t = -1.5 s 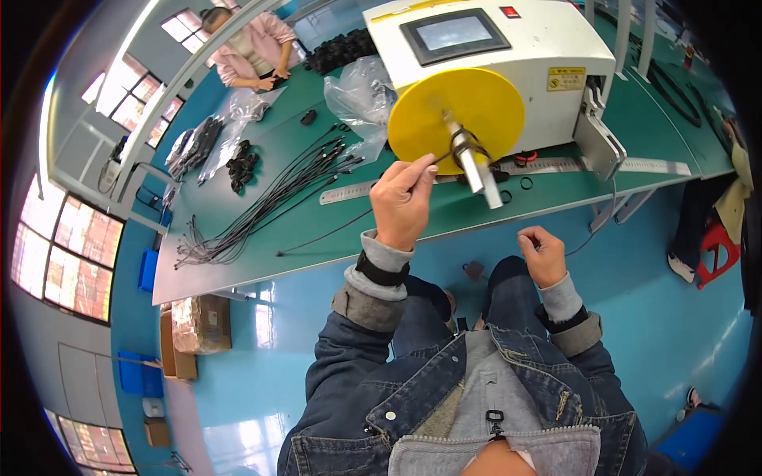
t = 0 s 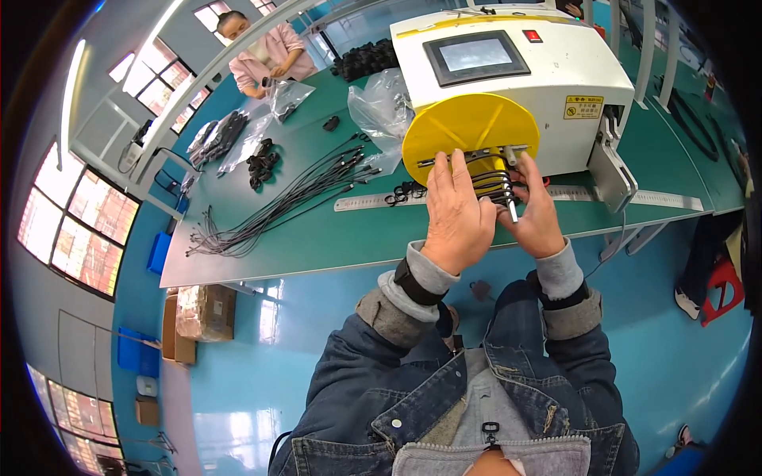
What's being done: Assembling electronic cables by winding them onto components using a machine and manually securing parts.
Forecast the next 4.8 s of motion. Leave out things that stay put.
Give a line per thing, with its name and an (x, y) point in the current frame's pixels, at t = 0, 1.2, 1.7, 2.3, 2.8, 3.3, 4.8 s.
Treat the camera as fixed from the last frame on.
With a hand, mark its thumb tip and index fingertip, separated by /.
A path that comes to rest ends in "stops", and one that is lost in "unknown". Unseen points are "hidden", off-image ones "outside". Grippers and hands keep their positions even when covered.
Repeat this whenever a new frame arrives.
black cable: (491, 186) (501, 221) (483, 257) (473, 288) (475, 293) (468, 302) (471, 291)
black elastic band: (517, 220) (517, 220) (517, 220) (517, 220) (517, 220) (517, 220) (472, 299)
left hand: (475, 197)/(452, 156) (495, 231)/(486, 223) (486, 254)/(507, 249) (492, 292)/(484, 301) (483, 303)/(473, 310) (478, 311)/(479, 308) (483, 305)/(472, 269)
right hand: (493, 207)/(522, 156) (499, 225)/(515, 211) (498, 240)/(505, 227) (484, 278)/(491, 267) (474, 292)/(473, 282) (494, 281)/(494, 267) (474, 302)/(470, 268)

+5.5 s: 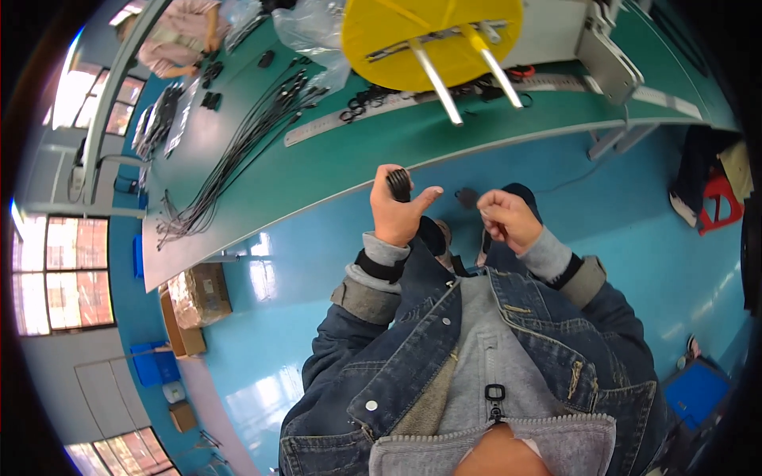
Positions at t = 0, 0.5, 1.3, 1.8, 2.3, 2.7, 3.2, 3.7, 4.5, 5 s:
black cable: (400, 184) (222, 83) (242, 86) stops
black cable: hidden hidden (241, 112) (504, 159) (452, 54) (441, 46) (428, 54) (451, 64) (471, 63) (472, 68)
left hand: (437, 191)/(412, 180) (212, 82)/(220, 89) (237, 122)/(237, 118) (489, 168)/(494, 154) (414, 76)/(413, 69) (410, 65)/(409, 56) (394, 82)/(394, 72) (415, 106)/(410, 90) (464, 82)/(454, 59) (468, 83)/(449, 49)
right hand: (482, 209)/(482, 209) (491, 219)/(491, 219) (484, 224)/(482, 224) (534, 173)/(535, 140) (494, 68)/(509, 68) (501, 71)/(516, 73) (533, 173)/(539, 177) (515, 186)/(522, 187) (495, 104)/(518, 59) (463, 108)/(489, 44)

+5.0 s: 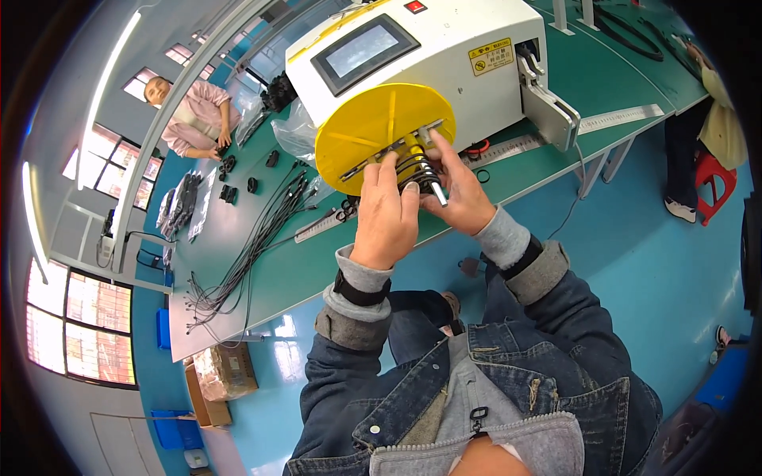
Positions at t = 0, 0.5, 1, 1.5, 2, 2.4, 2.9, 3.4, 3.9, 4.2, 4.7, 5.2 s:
black cable: (416, 170) (423, 175) (434, 265) (436, 275) (443, 277) (442, 273) (444, 276) (447, 275) (447, 281) (439, 267) (412, 258) (418, 261)
black elastic band: (482, 175) (482, 175) (482, 175) (482, 175) (482, 175) (482, 175) (482, 175) (482, 175) (482, 175) (482, 175) (436, 258) (455, 268)
left hand: (412, 186)/(395, 159) (420, 189)/(408, 183) (448, 283)/(451, 263) (448, 281)/(450, 283) (456, 270)/(451, 279) (457, 265)/(457, 271) (456, 293)/(454, 291) (454, 278)/(459, 286) (462, 302)/(460, 298) (459, 287)/(450, 269) (439, 267)/(432, 249) (444, 272)/(439, 258)
right hand: (414, 205)/(429, 141) (423, 182)/(434, 167) (441, 260)/(445, 247) (443, 271)/(447, 259) (451, 266)/(458, 258) (452, 267)/(459, 256) (449, 274)/(456, 262) (457, 271)/(461, 258) (454, 281)/(454, 264) (486, 182)/(484, 166) (440, 254)/(443, 262) (465, 267)/(457, 274)

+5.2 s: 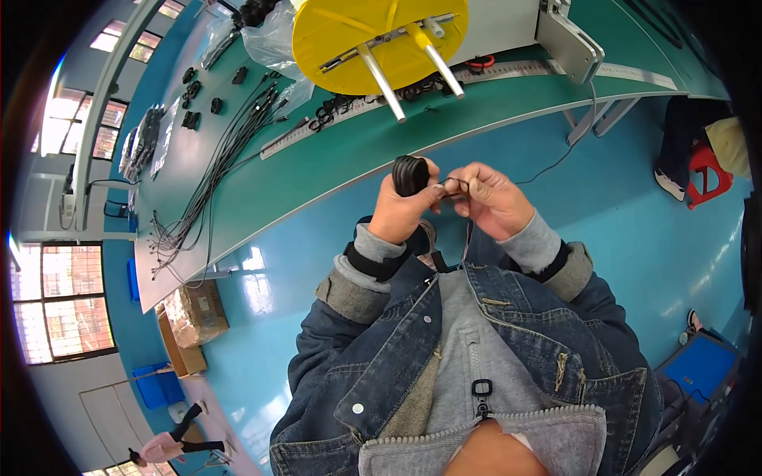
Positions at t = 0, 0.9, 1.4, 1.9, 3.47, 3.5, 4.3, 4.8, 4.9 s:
black cable: (410, 175) (437, 191) (440, 210) (419, 208) (370, 229) (368, 229) (303, 215) (251, 137) (233, 97)
black elastic band: (454, 187) (438, 186) (440, 207) hidden hidden hidden hidden hidden hidden
left hand: (441, 190)/(435, 174) (448, 203)/(419, 150) (443, 228)/(436, 179) (441, 226)/(420, 198) (335, 200)/(381, 223) (334, 197)/(379, 220) (265, 209)/(294, 204) (233, 219)/(248, 212) (235, 214)/(247, 210)
right hand: (468, 185)/(458, 193) (444, 229)/(427, 163) (442, 238)/(436, 181) (434, 226)/(428, 181) (365, 215)/(368, 207) (364, 214)/(368, 206) (298, 211)/(293, 200) (247, 135)/(251, 135) (226, 99)/(234, 100)

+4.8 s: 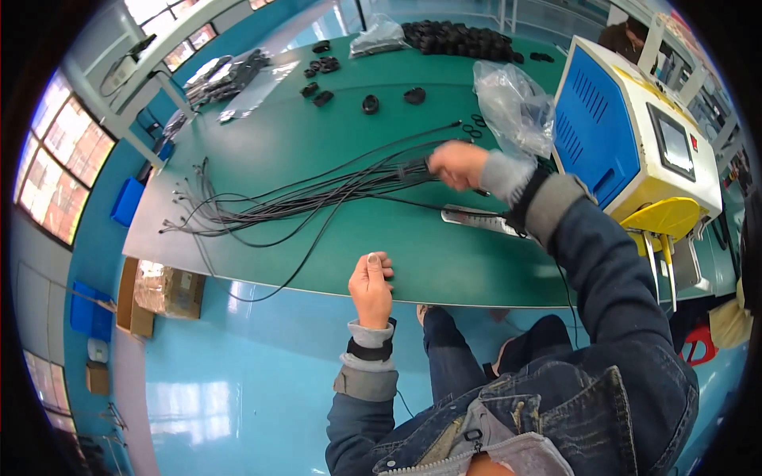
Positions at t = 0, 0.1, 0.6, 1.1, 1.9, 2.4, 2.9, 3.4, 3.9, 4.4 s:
black cable: (414, 170) (412, 111) (435, 69) stops
coiled black cable: (414, 95) (414, 95) (420, 98) (415, 122) (419, 115) (476, 301) (521, 321) (539, 317) (556, 337) (574, 352)
left hand: (371, 258)/(387, 258) (375, 252)/(386, 255) (399, 271)/(394, 270) (402, 261)/(397, 263) (396, 259)/(392, 263) (454, 262)/(489, 254) (505, 286)/(526, 296) (523, 283)/(540, 298) (569, 342)/(559, 327) (580, 319)/(590, 350)
right hand: (429, 171)/(436, 176) (423, 112)/(431, 121) (420, 111)/(423, 94) (428, 120)/(425, 115) (428, 115)/(427, 116) (493, 288)/(481, 292) (504, 350)/(516, 310) (532, 337)/(545, 300) (558, 344)/(558, 347) (579, 344)/(572, 327)

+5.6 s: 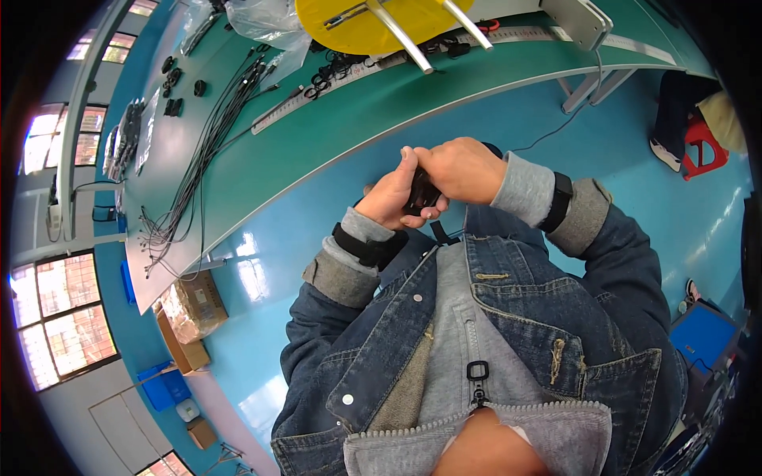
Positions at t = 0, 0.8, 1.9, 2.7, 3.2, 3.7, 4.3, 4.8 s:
coiled black cable: (421, 193) (425, 177) (406, 131) (344, 137) (425, 158) (420, 163) (441, 123) (423, 56)
black elastic band: hidden hidden hidden hidden hidden (451, 42) (476, 36) (461, 42)
left hand: (407, 143)/(446, 186) (444, 201)/(441, 191) (406, 180)/(469, 156) (357, 141)/(374, 135) (443, 161)/(447, 158) (439, 166)/(442, 161) (463, 125)/(464, 122) (444, 58)/(441, 55)
right hand: (426, 177)/(427, 162) (445, 190)/(438, 182) unknown

